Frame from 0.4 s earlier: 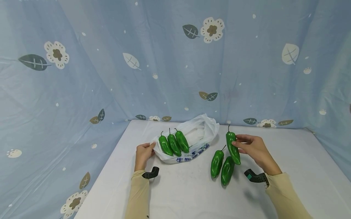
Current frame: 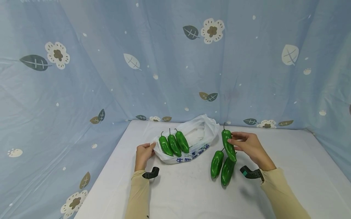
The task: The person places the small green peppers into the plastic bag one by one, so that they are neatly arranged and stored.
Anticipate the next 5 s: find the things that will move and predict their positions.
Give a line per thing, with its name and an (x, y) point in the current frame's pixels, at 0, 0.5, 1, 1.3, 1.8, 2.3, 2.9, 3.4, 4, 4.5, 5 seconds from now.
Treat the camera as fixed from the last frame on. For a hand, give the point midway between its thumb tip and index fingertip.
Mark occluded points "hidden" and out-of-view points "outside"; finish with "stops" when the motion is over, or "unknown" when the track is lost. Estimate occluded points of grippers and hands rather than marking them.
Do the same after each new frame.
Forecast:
small green pepper: (228, 145) (222, 140) (216, 136) (212, 135) (206, 133) (199, 133) (194, 136) (192, 138) stops
right hand: (229, 137) (223, 133) (216, 129) (212, 128) (206, 127) (198, 127) (192, 130) (190, 132) (189, 134) stops

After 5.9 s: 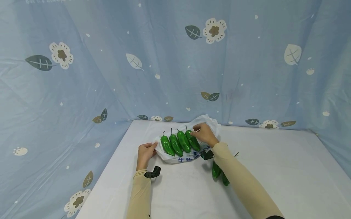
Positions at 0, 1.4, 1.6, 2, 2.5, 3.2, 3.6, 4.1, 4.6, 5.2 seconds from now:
small green pepper: (225, 177) (225, 177) (225, 177) (225, 177) (225, 177) (225, 177) (225, 177) (225, 177) (229, 166) (229, 166)
right hand: (191, 131) (213, 131) (217, 133) (228, 138) (236, 147) (237, 159) (236, 162) (235, 164) stops

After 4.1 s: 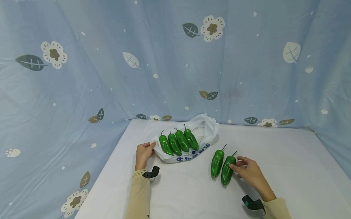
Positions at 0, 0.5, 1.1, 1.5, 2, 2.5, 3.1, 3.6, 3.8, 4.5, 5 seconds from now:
small green pepper: (228, 170) (228, 169) (227, 170) (226, 169) (226, 170) (226, 170) (230, 166) (230, 163) (230, 163) (228, 156) (225, 150)
right hand: (233, 163) (232, 163) (231, 163) (230, 163) (228, 164) (229, 164) (232, 161) (232, 158) (232, 157) (229, 151) (225, 145)

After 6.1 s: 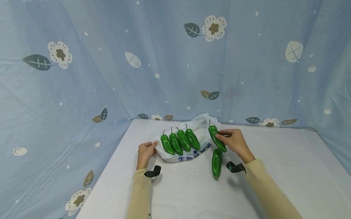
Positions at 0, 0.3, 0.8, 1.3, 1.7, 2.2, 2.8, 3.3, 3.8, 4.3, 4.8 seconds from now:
small green pepper: (217, 139) (214, 136) (210, 133) (207, 132) (205, 132) (203, 132) (202, 133) (202, 134) stops
right hand: (217, 134) (215, 132) (210, 130) (207, 128) (205, 128) (203, 128) (202, 130) (202, 131) (201, 132) stops

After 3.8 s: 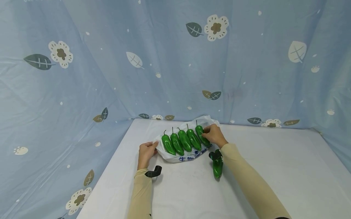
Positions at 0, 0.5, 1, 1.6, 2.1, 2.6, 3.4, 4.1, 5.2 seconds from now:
right hand: (203, 132) (202, 134) (202, 134) (203, 130) (205, 129) (211, 132) (222, 135) (227, 141) (224, 152)

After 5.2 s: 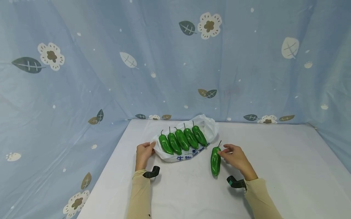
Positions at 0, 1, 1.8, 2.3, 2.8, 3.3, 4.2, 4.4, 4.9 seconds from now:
small green pepper: (216, 161) (215, 162) (214, 162) (214, 162) (216, 161) (217, 159) (219, 153) (219, 152) (219, 145)
right hand: (221, 150) (217, 155) (216, 156) (215, 157) (216, 156) (217, 154) (219, 149) (219, 148) (218, 141)

